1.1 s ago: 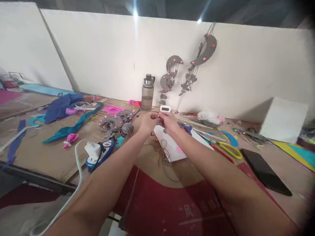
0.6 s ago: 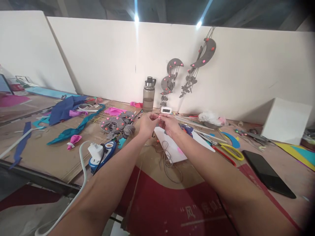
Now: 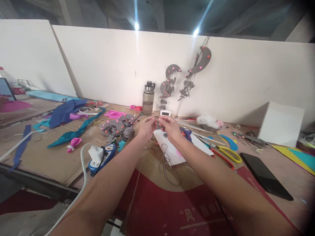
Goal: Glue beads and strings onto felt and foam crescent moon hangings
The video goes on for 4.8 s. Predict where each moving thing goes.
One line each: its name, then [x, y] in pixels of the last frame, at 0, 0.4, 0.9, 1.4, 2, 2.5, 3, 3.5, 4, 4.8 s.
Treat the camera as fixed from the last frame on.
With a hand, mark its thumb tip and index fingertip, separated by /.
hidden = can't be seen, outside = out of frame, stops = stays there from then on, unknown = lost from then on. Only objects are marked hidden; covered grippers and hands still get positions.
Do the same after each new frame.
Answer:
small orange-pink bead: [157, 119] [165, 121] [169, 124] [172, 128] [175, 128] [175, 131] [177, 129] hidden hidden hidden
left hand: [156, 118]/[155, 119] [165, 120]/[165, 121] [172, 125]/[169, 126] [172, 126]/[169, 126] [175, 127]/[174, 127] [176, 127]/[173, 130] [176, 129]/[174, 127] [158, 121]/[161, 124] [157, 119]/[160, 124] [159, 119]/[163, 120]
right hand: [159, 119]/[160, 118] [167, 122]/[167, 121] [173, 127]/[171, 129] [173, 130]/[173, 131] [176, 126]/[174, 127] [176, 128]/[175, 128] [179, 127]/[178, 127] [166, 140]/[160, 137] [164, 142]/[159, 137] [162, 141]/[160, 134]

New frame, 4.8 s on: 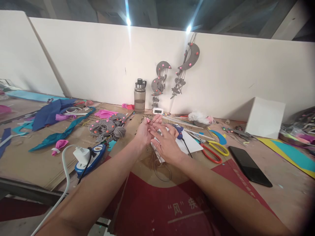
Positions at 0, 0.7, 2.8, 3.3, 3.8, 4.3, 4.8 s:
right hand: [151, 139]/[150, 132] [150, 141]/[148, 126] [146, 130]/[146, 118] [145, 130]/[147, 117] [152, 119]/[152, 110] [163, 115]/[159, 114] [168, 113]/[157, 115]

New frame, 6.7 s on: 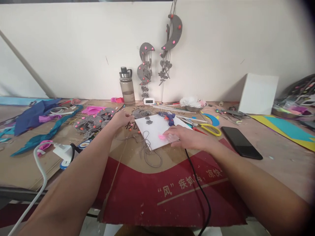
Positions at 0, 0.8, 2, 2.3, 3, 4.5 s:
small clear plastic bag with pink contents: [165, 137] [166, 122] [160, 130] [163, 134] [162, 133] [160, 131]
right hand: [172, 144]/[164, 135] [172, 120]/[174, 125] [167, 126]/[170, 128] [168, 125]/[172, 131] [169, 124]/[175, 129] [167, 125]/[169, 124]

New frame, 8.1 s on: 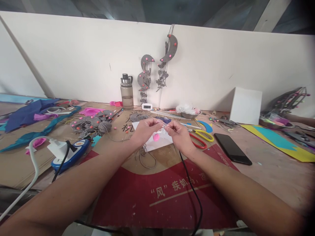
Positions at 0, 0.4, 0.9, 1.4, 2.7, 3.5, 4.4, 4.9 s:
right hand: [166, 127]/[169, 131] [164, 128]/[169, 131] [163, 127]/[167, 129] [165, 127]/[168, 130] [162, 128]/[165, 127] [163, 127]/[166, 128] [164, 126]/[170, 122] [165, 127]/[172, 122]

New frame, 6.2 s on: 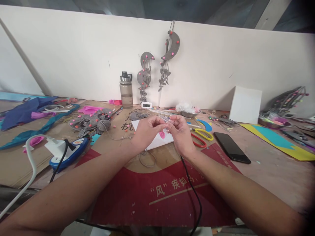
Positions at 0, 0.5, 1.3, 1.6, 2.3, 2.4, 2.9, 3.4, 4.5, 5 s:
small clear plastic bag with pink contents: [163, 132] [164, 128] [160, 133] [162, 131] [161, 133] [161, 134] [168, 123] [200, 103] hidden hidden
left hand: [169, 125]/[165, 127] [164, 119]/[162, 125] [164, 122]/[163, 124] [165, 121]/[163, 124] [165, 121]/[162, 125] [165, 122]/[162, 124] [155, 115]/[158, 118] [159, 118]/[160, 121] [154, 111]/[154, 113] [161, 116]/[160, 119]
right hand: [166, 123]/[171, 119] [170, 119]/[172, 119] [165, 125]/[167, 127] [166, 124]/[168, 124] [166, 123]/[167, 127] [165, 124]/[167, 127] [172, 118]/[174, 119] [211, 97]/[212, 95] [193, 106]/[197, 101] [159, 119]/[159, 116]

